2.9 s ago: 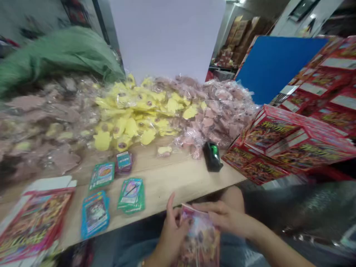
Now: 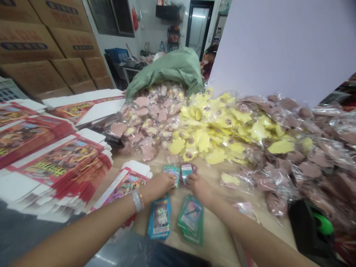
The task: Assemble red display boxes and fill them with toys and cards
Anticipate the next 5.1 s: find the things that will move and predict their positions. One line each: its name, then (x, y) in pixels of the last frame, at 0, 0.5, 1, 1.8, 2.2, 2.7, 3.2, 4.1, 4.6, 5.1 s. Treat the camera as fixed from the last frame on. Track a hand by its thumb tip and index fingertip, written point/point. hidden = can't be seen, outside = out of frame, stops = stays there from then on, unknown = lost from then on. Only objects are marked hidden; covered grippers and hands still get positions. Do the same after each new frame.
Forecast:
left hand: (172, 186)/(173, 189) (228, 188)/(229, 190) (244, 191)/(243, 187) outside/(288, 232) outside outside outside outside outside outside
right hand: (191, 185)/(188, 188) (242, 194)/(237, 192) unknown

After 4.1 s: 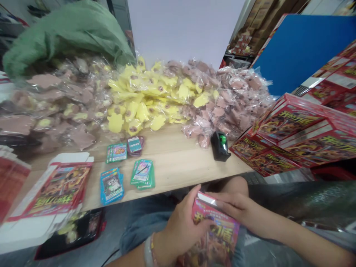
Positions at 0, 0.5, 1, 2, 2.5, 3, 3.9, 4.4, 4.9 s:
left hand: (209, 222)/(198, 186) (216, 229)/(203, 190) (200, 157)/(208, 151) (190, 161)/(187, 134) unknown
right hand: (215, 203)/(200, 196) (225, 219)/(206, 206) (228, 147)/(227, 148) unknown

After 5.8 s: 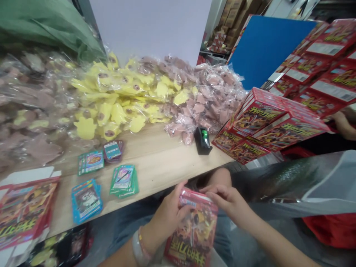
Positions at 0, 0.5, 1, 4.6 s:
left hand: (190, 206)/(187, 182) (187, 201)/(189, 181) (179, 152)/(186, 142) outside
right hand: (208, 195)/(206, 200) (205, 192)/(205, 198) (214, 143)/(213, 144) outside/(0, 152)

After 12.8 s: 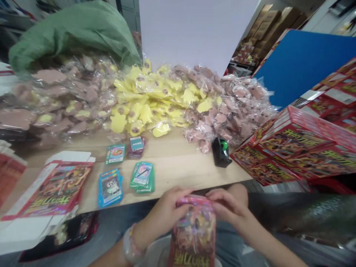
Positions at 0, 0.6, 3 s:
left hand: (194, 208)/(201, 192) (204, 156)/(206, 154) outside
right hand: (211, 204)/(204, 202) (228, 153)/(227, 154) outside

